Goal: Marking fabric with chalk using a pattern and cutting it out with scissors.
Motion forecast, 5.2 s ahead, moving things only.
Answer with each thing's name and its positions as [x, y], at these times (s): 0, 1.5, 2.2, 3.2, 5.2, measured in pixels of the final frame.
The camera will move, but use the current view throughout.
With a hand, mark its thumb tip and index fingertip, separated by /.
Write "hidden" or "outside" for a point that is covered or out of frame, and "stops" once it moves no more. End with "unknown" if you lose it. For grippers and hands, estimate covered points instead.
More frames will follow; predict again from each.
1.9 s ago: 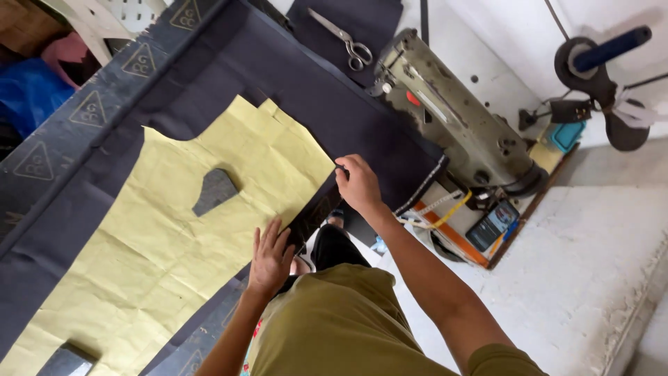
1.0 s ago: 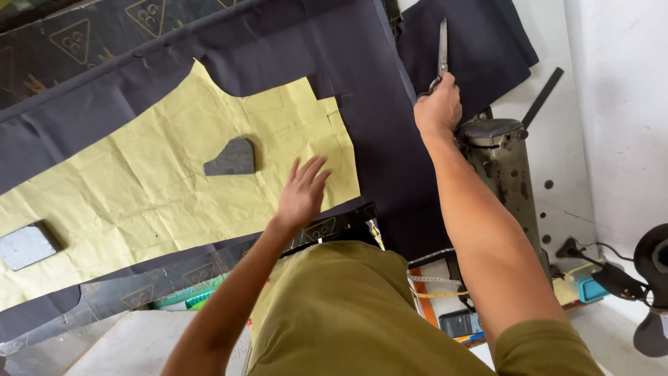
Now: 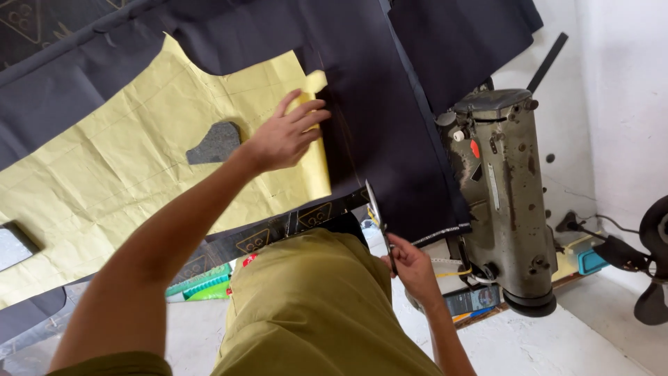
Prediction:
metal tailor's scissors: [382, 226] [376, 126] [376, 126] [376, 126] hidden
red tailor's chalk: [475, 148] [411, 163] [369, 197] [398, 97] hidden
yellow paper pattern: [162, 172] [165, 151] [165, 151] [165, 151] [153, 174]
left hand: [311, 134]/[317, 137] [333, 113]/[326, 88] [325, 88]/[316, 57] [334, 118]/[333, 90] [340, 108]/[345, 106]
right hand: [383, 256]/[388, 235] [411, 160]/[414, 155] [368, 190]/[361, 172] [389, 100]/[390, 88] unknown

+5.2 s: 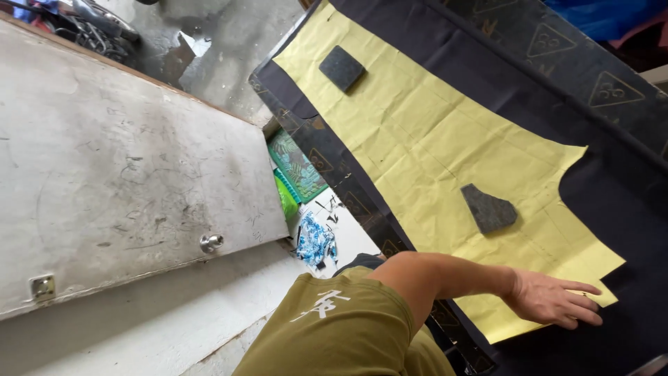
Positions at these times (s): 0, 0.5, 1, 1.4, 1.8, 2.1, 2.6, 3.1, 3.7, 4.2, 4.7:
metal tailor's scissors: hidden hidden hidden outside outside [447, 370] outside outside [453, 367] [458, 358] [460, 360]
yellow paper pattern: [444, 167] [430, 158] [426, 156] [433, 167] [443, 175] [447, 181] [445, 179] [440, 174] stops
left hand: [567, 319]/[569, 323] [513, 269]/[525, 281] [540, 313]/[533, 292] [505, 305]/[538, 287] [519, 313]/[552, 289] [530, 320]/[561, 294] [523, 319]/[561, 301] [485, 322]/[505, 322] [520, 324]/[549, 307] [528, 328]/[554, 304] [528, 329]/[554, 304]

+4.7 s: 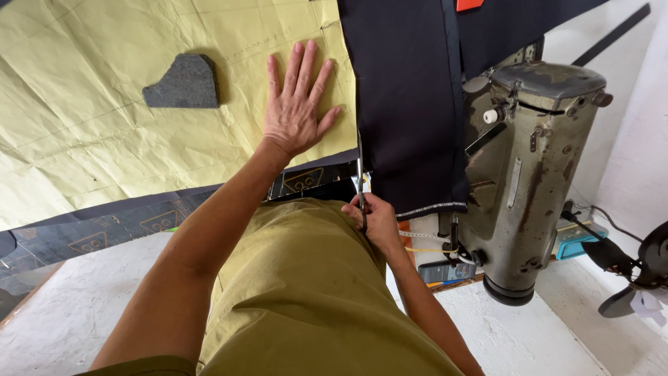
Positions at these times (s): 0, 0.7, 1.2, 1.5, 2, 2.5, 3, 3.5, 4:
metal tailor's scissors: [361, 180] [361, 153] [359, 137] [358, 136] [363, 142] [366, 107] [360, 85] [355, 63] [348, 38]
left hand: [345, 108]/[332, 57] [344, 105]/[333, 56] [343, 104]/[332, 54] [342, 105]/[334, 56] [324, 65]/[324, 47] [328, 47]/[331, 5] [332, 48]/[330, 5] stops
right hand: [341, 207]/[353, 211] [342, 182]/[348, 176] [338, 164]/[347, 171] [335, 164]/[346, 168] [349, 167]/[352, 172] [348, 140]/[361, 146] [339, 121]/[355, 122] [335, 98]/[349, 102] [329, 73]/[344, 84]

